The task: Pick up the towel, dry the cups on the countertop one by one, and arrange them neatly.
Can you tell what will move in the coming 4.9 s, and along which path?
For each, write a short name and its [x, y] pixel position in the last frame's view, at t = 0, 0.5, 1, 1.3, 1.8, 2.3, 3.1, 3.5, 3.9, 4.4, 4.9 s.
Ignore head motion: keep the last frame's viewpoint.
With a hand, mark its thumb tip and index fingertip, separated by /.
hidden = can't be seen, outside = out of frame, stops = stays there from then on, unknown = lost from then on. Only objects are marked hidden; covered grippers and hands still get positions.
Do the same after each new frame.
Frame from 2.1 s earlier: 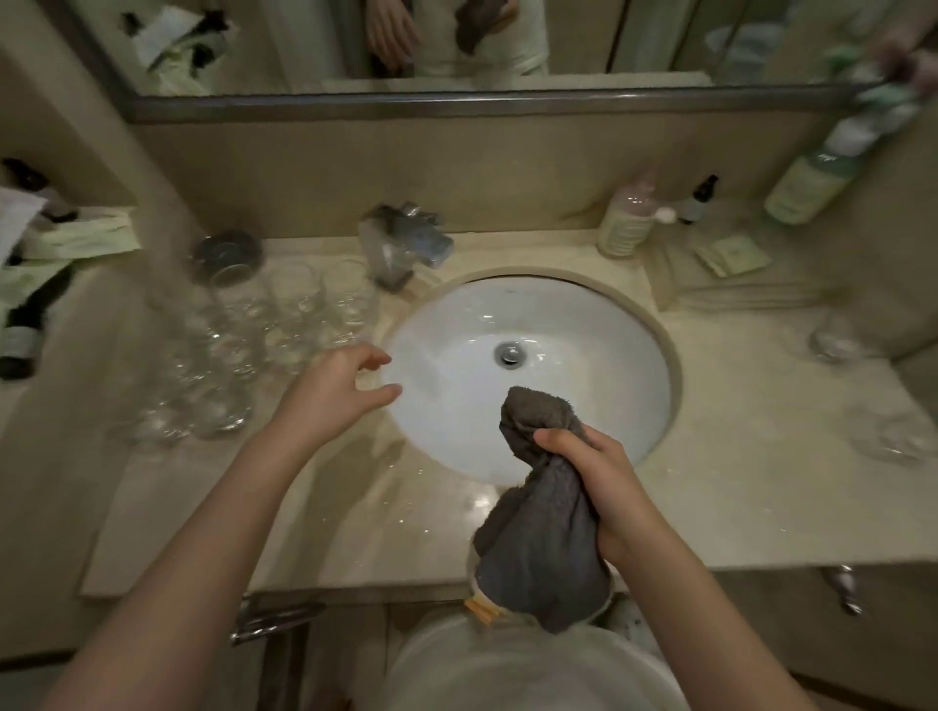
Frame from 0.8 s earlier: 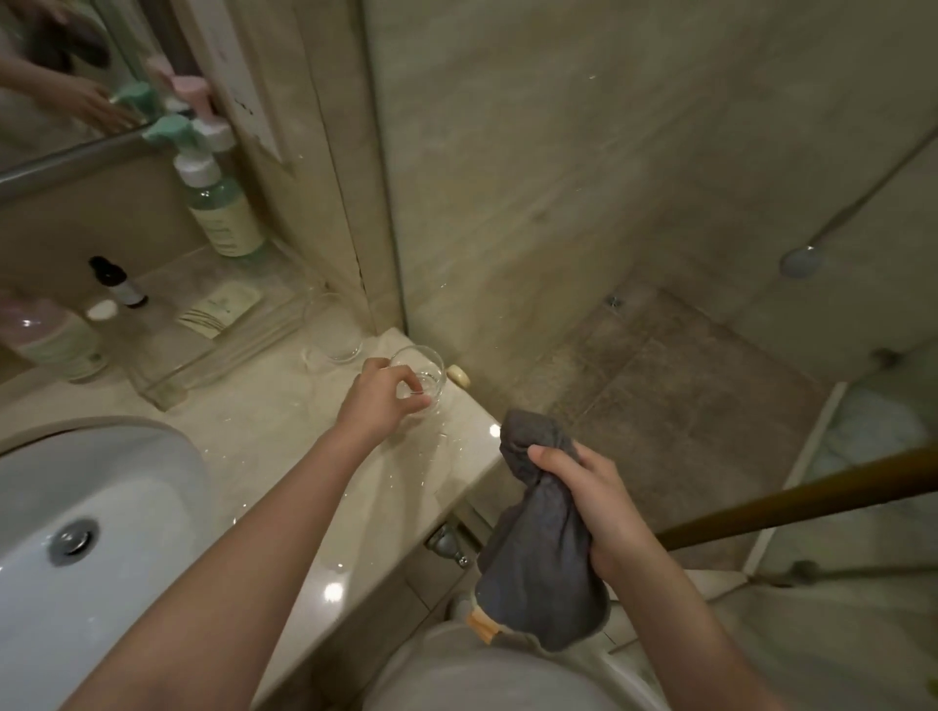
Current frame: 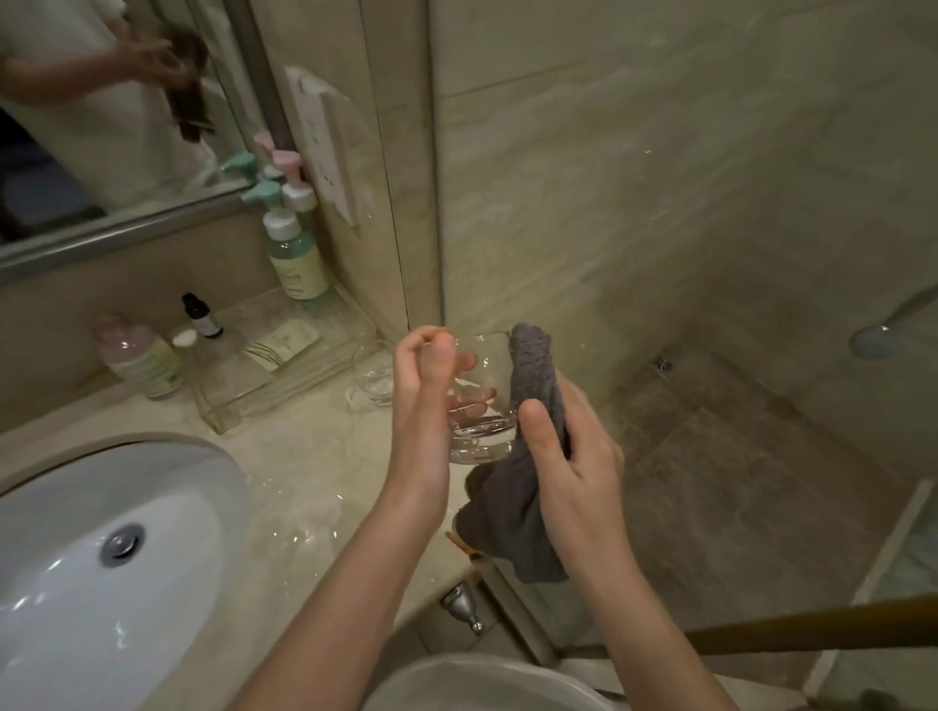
dark gray towel: [516, 476] [481, 509] [347, 539] [182, 601] outside outside outside outside outside hidden outside
clear glass tumbler: [481, 399] [449, 392] [315, 394] [163, 462] outside outside outside outside outside outside outside
left hand: [470, 327]/[462, 326] [483, 359]/[411, 287] [239, 382]/[294, 331] [81, 479]/[56, 386] outside unknown
right hand: [528, 400]/[517, 361] [526, 384]/[493, 366] [370, 391]/[329, 387] [168, 485]/[135, 437] outside outside outside unknown

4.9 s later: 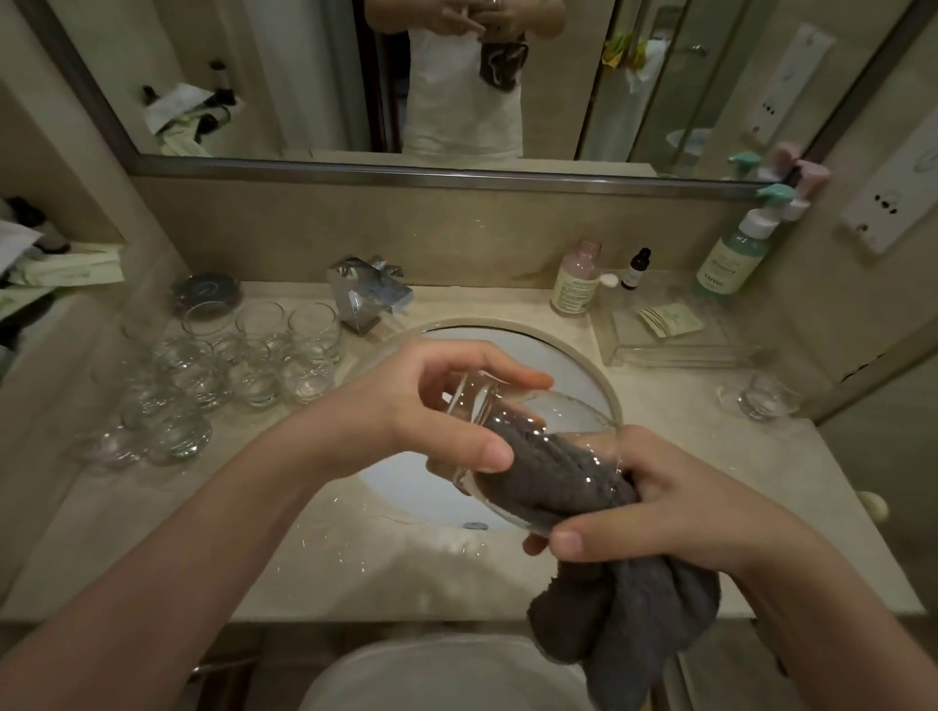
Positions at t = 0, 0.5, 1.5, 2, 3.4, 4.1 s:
dark gray towel: [608, 564] [644, 540] [669, 560] [663, 550] [651, 524] [661, 515]
clear glass tumbler: [535, 454] [536, 460] [558, 475] [559, 463] [550, 449] [568, 444]
left hand: [507, 465]/[558, 391] [517, 491]/[582, 403] [552, 505]/[595, 418] [559, 510]/[607, 402] [553, 456]/[589, 383] [562, 502]/[602, 376]
right hand: [548, 542]/[532, 508] [599, 565]/[571, 522] [623, 524]/[529, 509] [621, 492]/[519, 485] [596, 489]/[530, 451] [619, 490]/[550, 459]

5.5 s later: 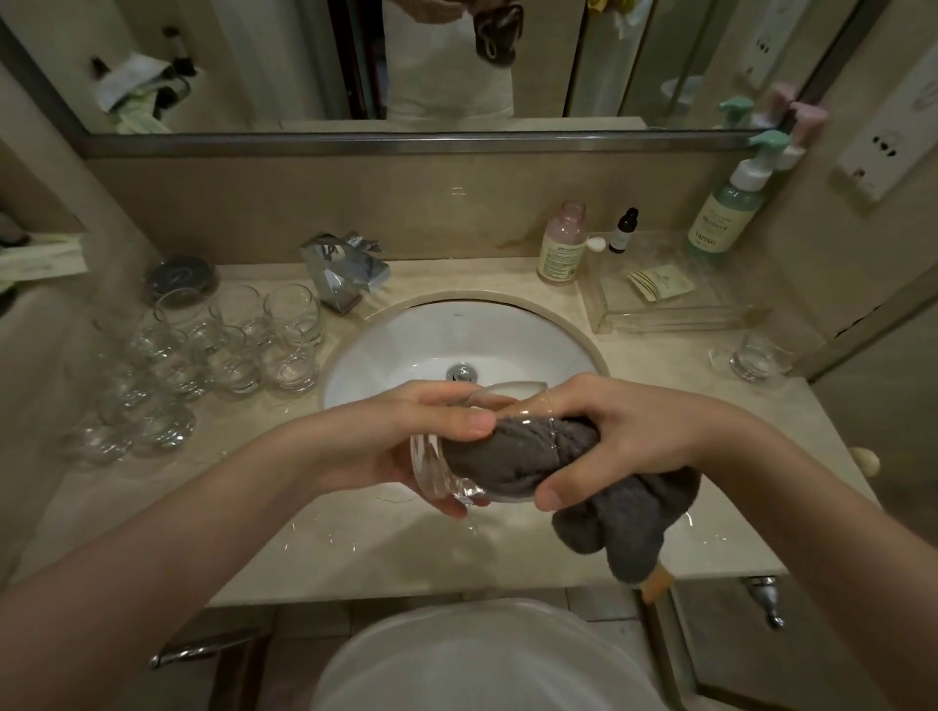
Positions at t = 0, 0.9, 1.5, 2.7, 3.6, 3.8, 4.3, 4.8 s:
dark gray towel: [601, 491] [464, 463] [363, 483] [345, 506] [675, 497] [795, 500] [931, 533] [917, 508]
clear glass tumbler: [491, 454] [277, 384] [214, 401] [206, 411] [215, 416] stops
clear glass tumbler: [761, 353] [761, 353] [761, 353] [761, 353] [761, 353] [761, 353] [758, 354] [795, 380]
left hand: [507, 451]/[540, 418] [296, 385]/[275, 351] [240, 412]/[186, 364] [240, 423]/[182, 378] [556, 377]/[541, 349] [663, 382]/[645, 357] [789, 376]/[774, 357] [829, 364]/[807, 369]
right hand: [527, 499]/[488, 465] [417, 404]/[410, 373] [326, 420]/[322, 392] [317, 440]/[311, 420] [674, 415]/[674, 399] [805, 424]/[804, 410] [933, 459]/[930, 444] [915, 433]/[934, 398]

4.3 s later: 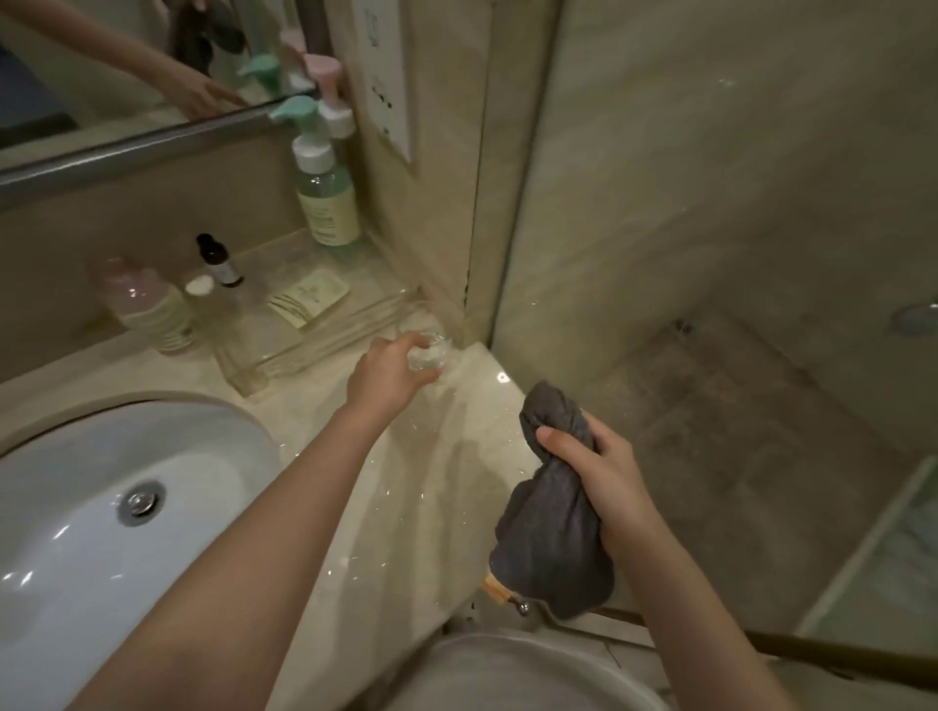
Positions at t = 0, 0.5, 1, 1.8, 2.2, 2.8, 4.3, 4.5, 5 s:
dark gray towel: [553, 513] [532, 498] [360, 505] outside outside outside outside outside outside
clear glass tumbler: [425, 340] [440, 373] [330, 404] outside outside outside outside outside outside
left hand: [440, 365]/[426, 347] [440, 359]/[419, 375] [368, 381]/[272, 371] outside outside unknown
right hand: [537, 431]/[536, 411] [512, 414]/[520, 366] [369, 398]/[355, 331] outside outside outside outside outside outside

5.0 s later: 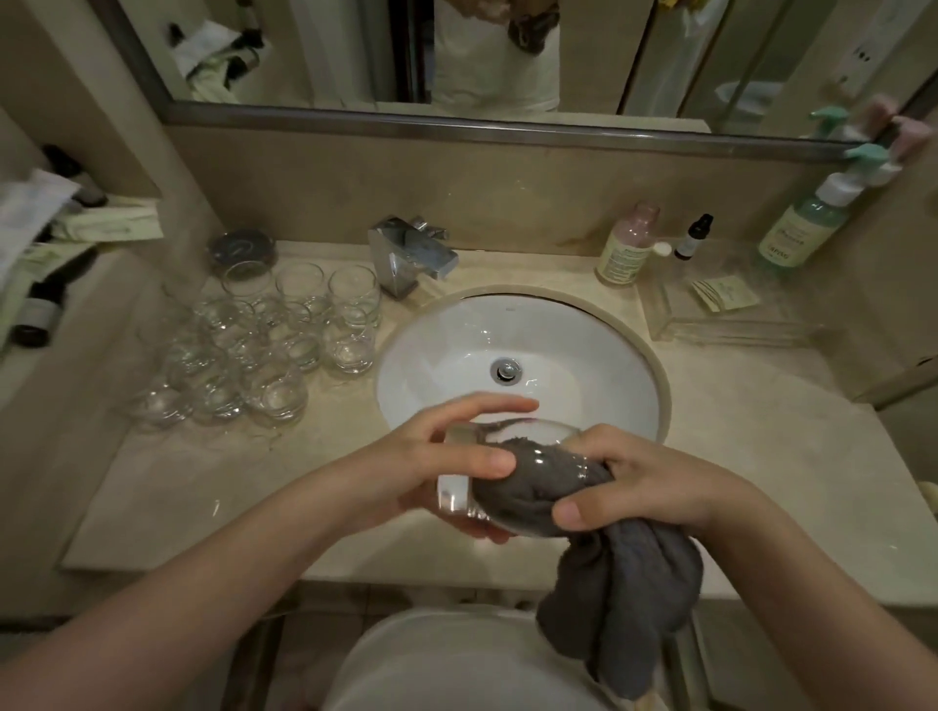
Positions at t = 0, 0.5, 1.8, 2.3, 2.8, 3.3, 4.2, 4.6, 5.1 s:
dark gray towel: [608, 550] [570, 516] [495, 469] [478, 456] [474, 459] [458, 481] [427, 458] [440, 467] [443, 468]
clear glass tumbler: [513, 476] [473, 456] [419, 377] [390, 364] [381, 392] [369, 412] [312, 398] [324, 379] [323, 377]
left hand: [517, 483]/[547, 409] [485, 444]/[529, 405] [415, 420]/[447, 343] [393, 402]/[425, 328] [395, 445]/[426, 369] [397, 488]/[436, 379] [342, 420]/[341, 362] [350, 414]/[329, 350] [347, 403]/[322, 343]
right hand: [544, 519]/[537, 519] [523, 493]/[509, 487] [457, 444]/[422, 416] [433, 426]/[419, 410] [428, 453]/[426, 436] [406, 461]/[405, 456] [385, 391]/[390, 390] [399, 400]/[399, 397] [415, 401]/[414, 397]

